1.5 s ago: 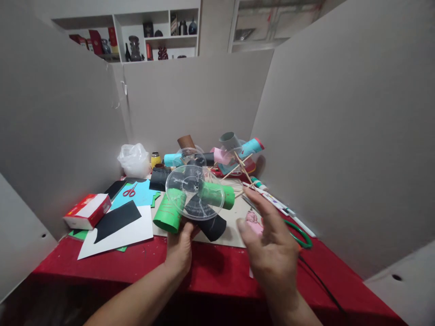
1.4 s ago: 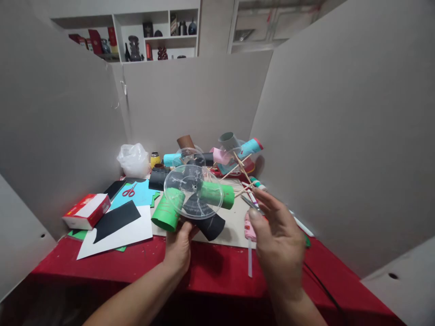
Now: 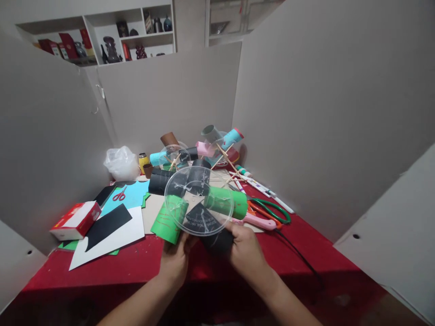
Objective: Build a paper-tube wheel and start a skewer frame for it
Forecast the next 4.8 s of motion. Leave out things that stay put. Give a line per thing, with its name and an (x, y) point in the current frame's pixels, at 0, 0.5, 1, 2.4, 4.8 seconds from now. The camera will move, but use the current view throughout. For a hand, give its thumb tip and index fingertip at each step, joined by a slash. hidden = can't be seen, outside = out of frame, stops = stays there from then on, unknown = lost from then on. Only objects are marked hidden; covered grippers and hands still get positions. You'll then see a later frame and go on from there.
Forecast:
green and black paper-tube wheel with clear plastic lids: (198, 201) (197, 200) (196, 198) (176, 216) (145, 199)
left hand: (194, 235)/(191, 227) (195, 236)/(188, 224) (192, 226)/(187, 221) (161, 226)/(161, 217) (132, 209)/(135, 205)
right hand: (211, 232)/(202, 222) (207, 232)/(199, 224) (207, 232)/(198, 228) (198, 222)/(194, 221) (223, 158)/(226, 159)

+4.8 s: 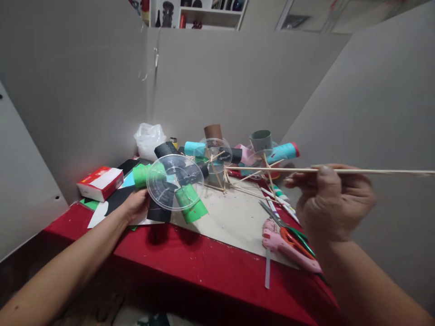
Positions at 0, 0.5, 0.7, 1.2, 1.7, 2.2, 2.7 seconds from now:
green and black paper-tube wheel with clear plastic lids: (175, 183) (179, 187) (178, 187) (179, 188) (180, 191) (176, 190) (172, 181)
long wooden skewer: (330, 170) (278, 194) (274, 196) (274, 212) (268, 205) (262, 210) (246, 205)
right hand: (316, 170)/(316, 171) (256, 191)/(252, 189) (248, 193)/(244, 189) (237, 204)/(232, 202) (236, 202)/(228, 201) (234, 206)/(222, 204) (228, 200)/(221, 195)

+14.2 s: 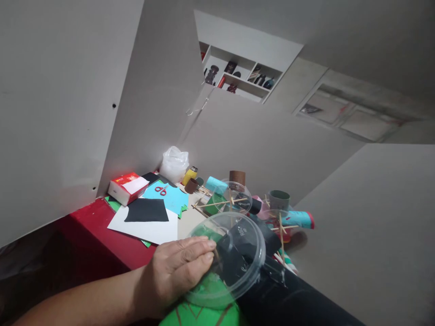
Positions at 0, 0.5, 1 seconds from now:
left hand: (204, 296)/(217, 261) (208, 291)/(220, 252) (211, 284)/(217, 247)

